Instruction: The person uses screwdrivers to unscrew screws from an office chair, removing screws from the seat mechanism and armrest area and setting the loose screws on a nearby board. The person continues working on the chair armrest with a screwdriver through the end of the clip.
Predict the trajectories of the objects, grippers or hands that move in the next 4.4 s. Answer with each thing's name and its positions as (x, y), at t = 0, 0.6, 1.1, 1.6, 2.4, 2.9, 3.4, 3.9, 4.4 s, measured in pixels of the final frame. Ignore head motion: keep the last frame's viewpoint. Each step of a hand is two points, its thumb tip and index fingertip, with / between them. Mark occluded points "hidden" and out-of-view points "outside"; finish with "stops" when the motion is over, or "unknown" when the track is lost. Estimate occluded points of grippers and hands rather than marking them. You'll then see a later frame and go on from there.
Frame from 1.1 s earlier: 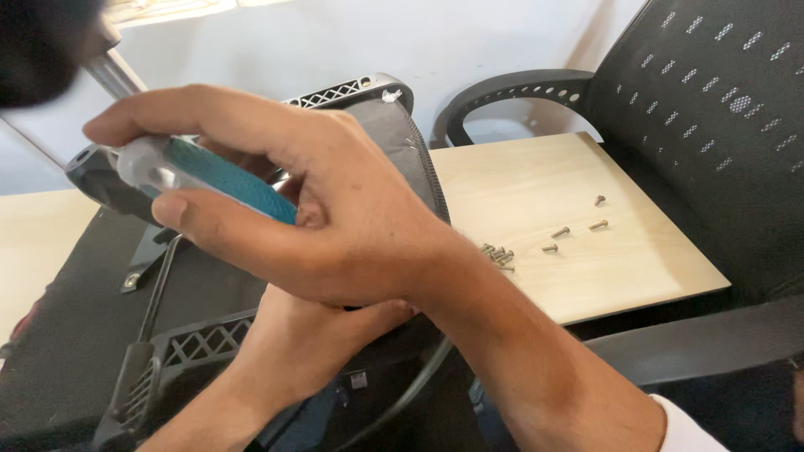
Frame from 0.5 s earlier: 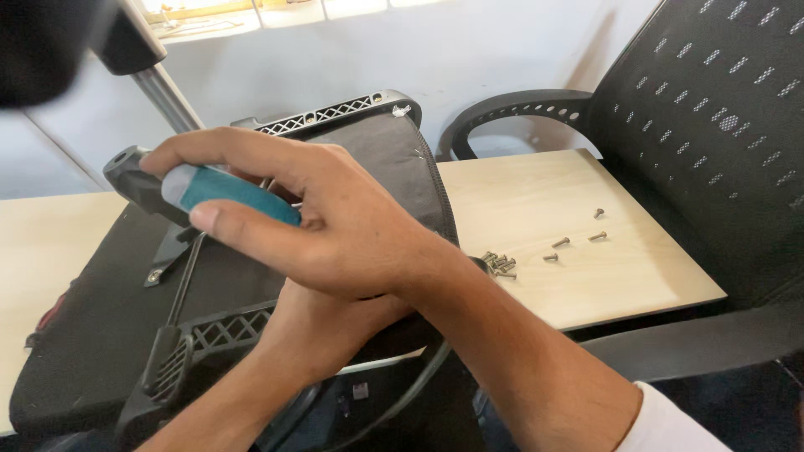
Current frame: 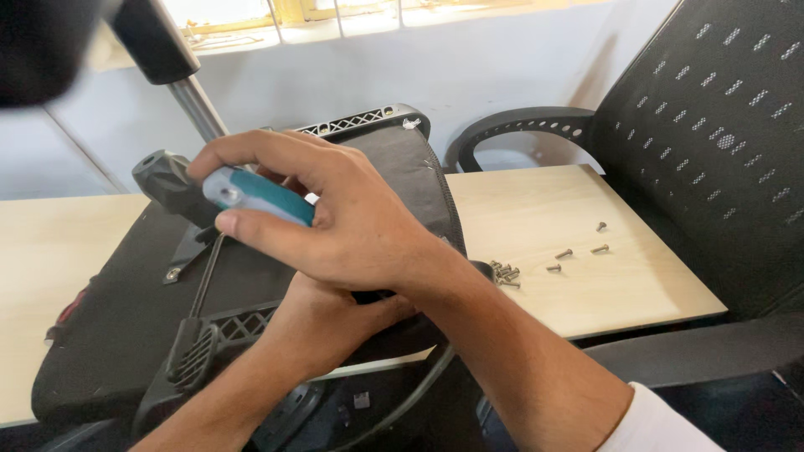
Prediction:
teal and grey screwdriver: (291, 211) (302, 194) (332, 177) (362, 157) (360, 155) (311, 196) (450, 158) (475, 161) (401, 168)
left hand: (417, 301)/(406, 258) (413, 308)/(415, 287) (417, 309)/(412, 275) (424, 297)/(417, 281) (413, 292)/(419, 282) (414, 301)/(406, 286) (407, 306)/(416, 276) (413, 303)/(423, 282) (415, 299)/(416, 281)
right hand: (233, 228)/(201, 172) (240, 194)/(214, 143) (282, 165)/(263, 109) (308, 130)/(309, 80) (310, 124)/(301, 73) (243, 189)/(255, 143) (453, 95)/(468, 40) (480, 104)/(515, 37) (369, 147)/(396, 55)

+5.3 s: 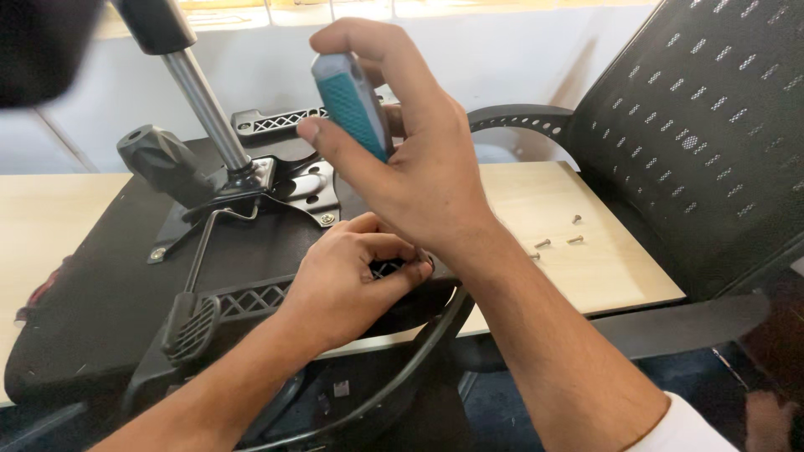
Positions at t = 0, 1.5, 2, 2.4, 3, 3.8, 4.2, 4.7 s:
teal and grey screwdriver: (371, 143) (408, 150) (407, 152) (402, 152) (381, 157) stops
left hand: (425, 273)/(420, 263) (423, 273)/(421, 261) (411, 266)/(419, 250) (416, 275)/(417, 260) (418, 280)/(421, 262) (423, 295)/(426, 267) stops
right hand: (307, 133)/(329, 52) (403, 92)/(401, 29) (407, 101)/(397, 26) (363, 125)/(380, 21) (355, 136)/(339, 63) (349, 142)/(325, 75) (359, 125)/(337, 43) (325, 145)/(325, 50)

